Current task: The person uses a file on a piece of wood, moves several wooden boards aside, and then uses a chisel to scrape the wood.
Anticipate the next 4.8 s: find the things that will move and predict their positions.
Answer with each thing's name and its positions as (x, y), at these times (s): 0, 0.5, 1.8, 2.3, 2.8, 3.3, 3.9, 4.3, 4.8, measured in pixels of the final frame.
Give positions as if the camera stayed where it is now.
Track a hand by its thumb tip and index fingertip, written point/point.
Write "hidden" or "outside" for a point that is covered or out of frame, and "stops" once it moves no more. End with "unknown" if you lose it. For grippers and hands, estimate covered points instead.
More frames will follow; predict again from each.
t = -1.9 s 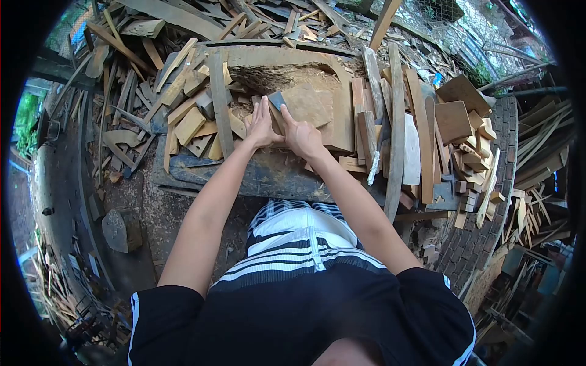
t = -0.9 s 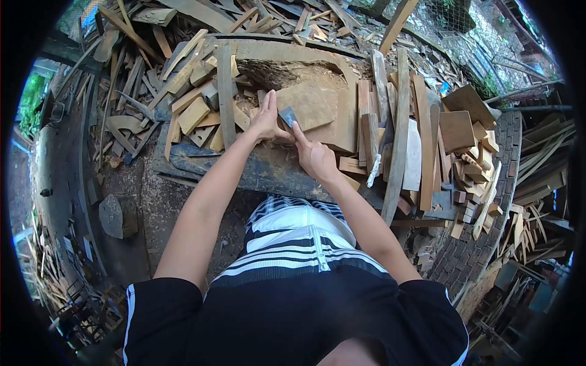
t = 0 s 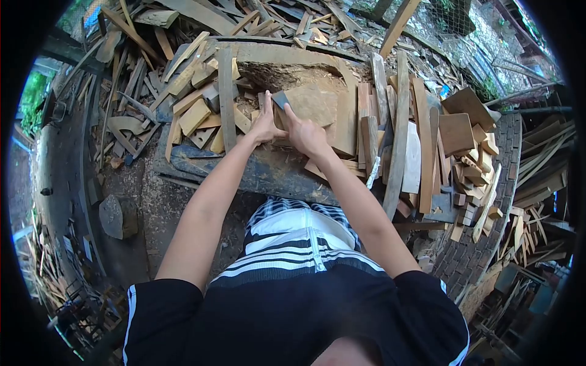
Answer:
wide flat metal chisel: (282, 102) (296, 113) (304, 127) (317, 130) (313, 124) (310, 122) (321, 126) (318, 118) (322, 116)
left hand: (290, 138)/(265, 90) (290, 142)/(271, 92) (292, 142)/(271, 91) (297, 143)/(281, 90) (296, 143)/(275, 90) (296, 142)/(276, 91) (297, 143)/(279, 90) (295, 142)/(278, 90) (299, 141)/(285, 88)
right hand: (291, 124)/(288, 103) (306, 139)/(304, 116) (313, 156)/(310, 132) (325, 157)/(324, 134) (322, 151)/(320, 128) (319, 149)/(317, 126) (330, 153)/(328, 130) (326, 145)/(324, 124) (329, 141)/(327, 121)

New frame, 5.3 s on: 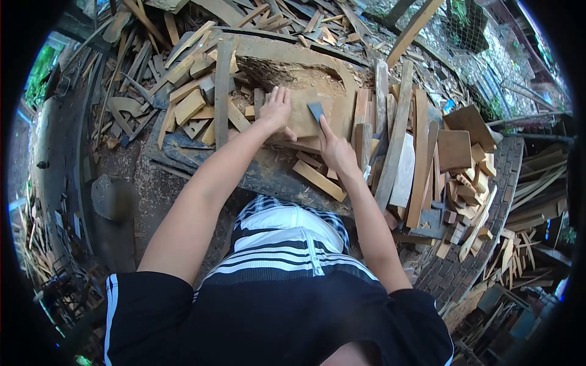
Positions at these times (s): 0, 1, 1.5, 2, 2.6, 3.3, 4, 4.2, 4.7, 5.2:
wide flat metal chisel: (317, 113) (321, 113) (323, 118) (327, 129) (326, 133) (314, 97) (318, 102) (318, 98) (314, 112) (302, 115)
right hand: (322, 136)/(324, 117) (324, 136)/(326, 117) (326, 142)/(329, 124) (329, 154)/(333, 135) (326, 157)/(331, 139) (318, 117)/(320, 101) (321, 128)/(324, 109) (322, 122)/(325, 105) (321, 139)/(323, 116) (309, 139)/(309, 117)

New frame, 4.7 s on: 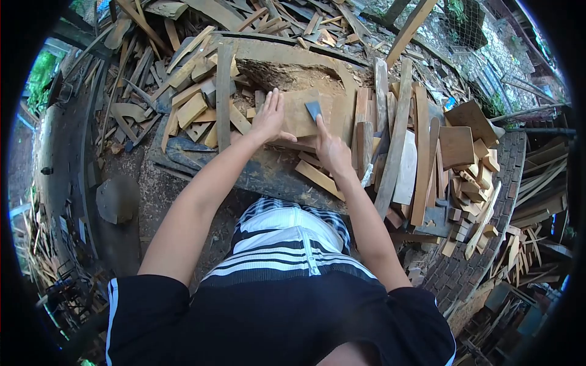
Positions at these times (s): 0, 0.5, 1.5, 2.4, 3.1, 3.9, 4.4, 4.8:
wide flat metal chisel: (314, 112) (302, 114) (284, 126) (282, 111) (283, 111) (303, 120) (303, 121) (297, 106)
left hand: (291, 143)/(279, 93) (275, 141)/(279, 93) (276, 141)/(269, 86) (277, 142)/(270, 89) (277, 145)/(271, 99) (284, 142)/(277, 92) stops
right hand: (321, 137)/(322, 115) (310, 138)/(309, 116) (295, 153)/(291, 129) (293, 138)/(290, 115) (293, 141)/(290, 117) (311, 145)/(310, 123) (313, 147)/(311, 124) (305, 130)/(303, 108)

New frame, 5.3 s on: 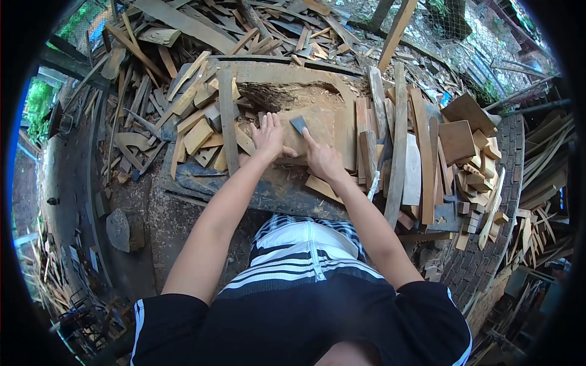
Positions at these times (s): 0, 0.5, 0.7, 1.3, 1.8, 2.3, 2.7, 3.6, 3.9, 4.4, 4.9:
wide flat metal chisel: (299, 125) (296, 128) (306, 148) (308, 150) (296, 137) (291, 129) (293, 135) (311, 150) (312, 143) (310, 134) (307, 129)
right hand: (311, 149)/(306, 128) (309, 152)/(303, 130) (318, 173)/(314, 152) (319, 172)/(314, 151) (307, 159)/(303, 139) (300, 152)/(295, 132) (305, 158)/(299, 138) (320, 174)/(315, 152) (323, 168)/(318, 147) (320, 158)/(315, 138) (319, 154)/(314, 131)

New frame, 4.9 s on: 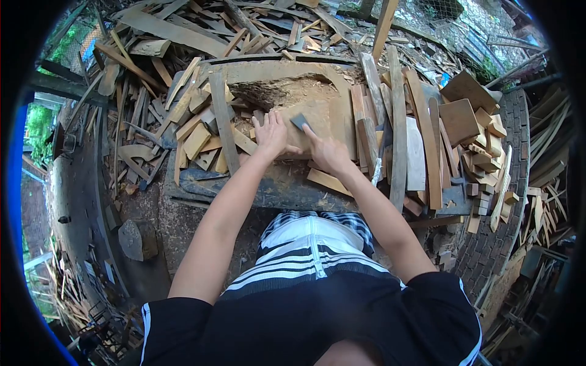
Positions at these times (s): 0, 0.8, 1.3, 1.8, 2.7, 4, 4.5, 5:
wide flat metal chisel: (300, 123) (307, 118) (304, 116) (304, 113) (311, 105) (329, 127) (323, 136) (321, 128)
right hand: (315, 146)/(308, 124) (322, 144)/(314, 125) (319, 141)/(311, 121) (316, 134)/(311, 115) (321, 126)/(317, 110) (338, 148)/(335, 130) (333, 158)/(327, 139) (329, 149)/(325, 130)

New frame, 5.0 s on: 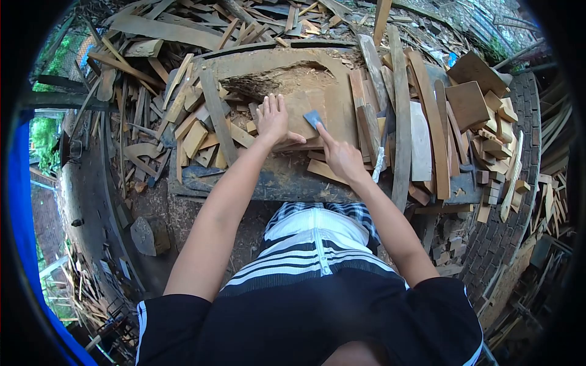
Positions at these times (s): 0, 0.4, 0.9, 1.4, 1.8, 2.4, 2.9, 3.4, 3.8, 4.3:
wide flat metal chisel: (314, 120) (312, 119) (309, 117) (317, 130) (323, 140) (302, 124) (291, 115) (287, 106) (295, 127) (286, 127)
left hand: (301, 144)/(277, 95) (302, 144)/(277, 95) (302, 143)/(278, 95) (302, 144)/(277, 95) (291, 150)/(278, 96) (292, 149)/(268, 99) (292, 151)/(268, 99) (292, 149)/(261, 101) (283, 153)/(261, 102) unknown
right hand: (324, 142)/(320, 122) (320, 139)/(315, 118) (323, 140)/(315, 121) (326, 153)/(322, 133) (331, 163)/(327, 142) (317, 147)/(309, 127) (308, 139)/(298, 119) (303, 128)/(293, 109) (309, 150)/(299, 129) (304, 151)/(293, 130)

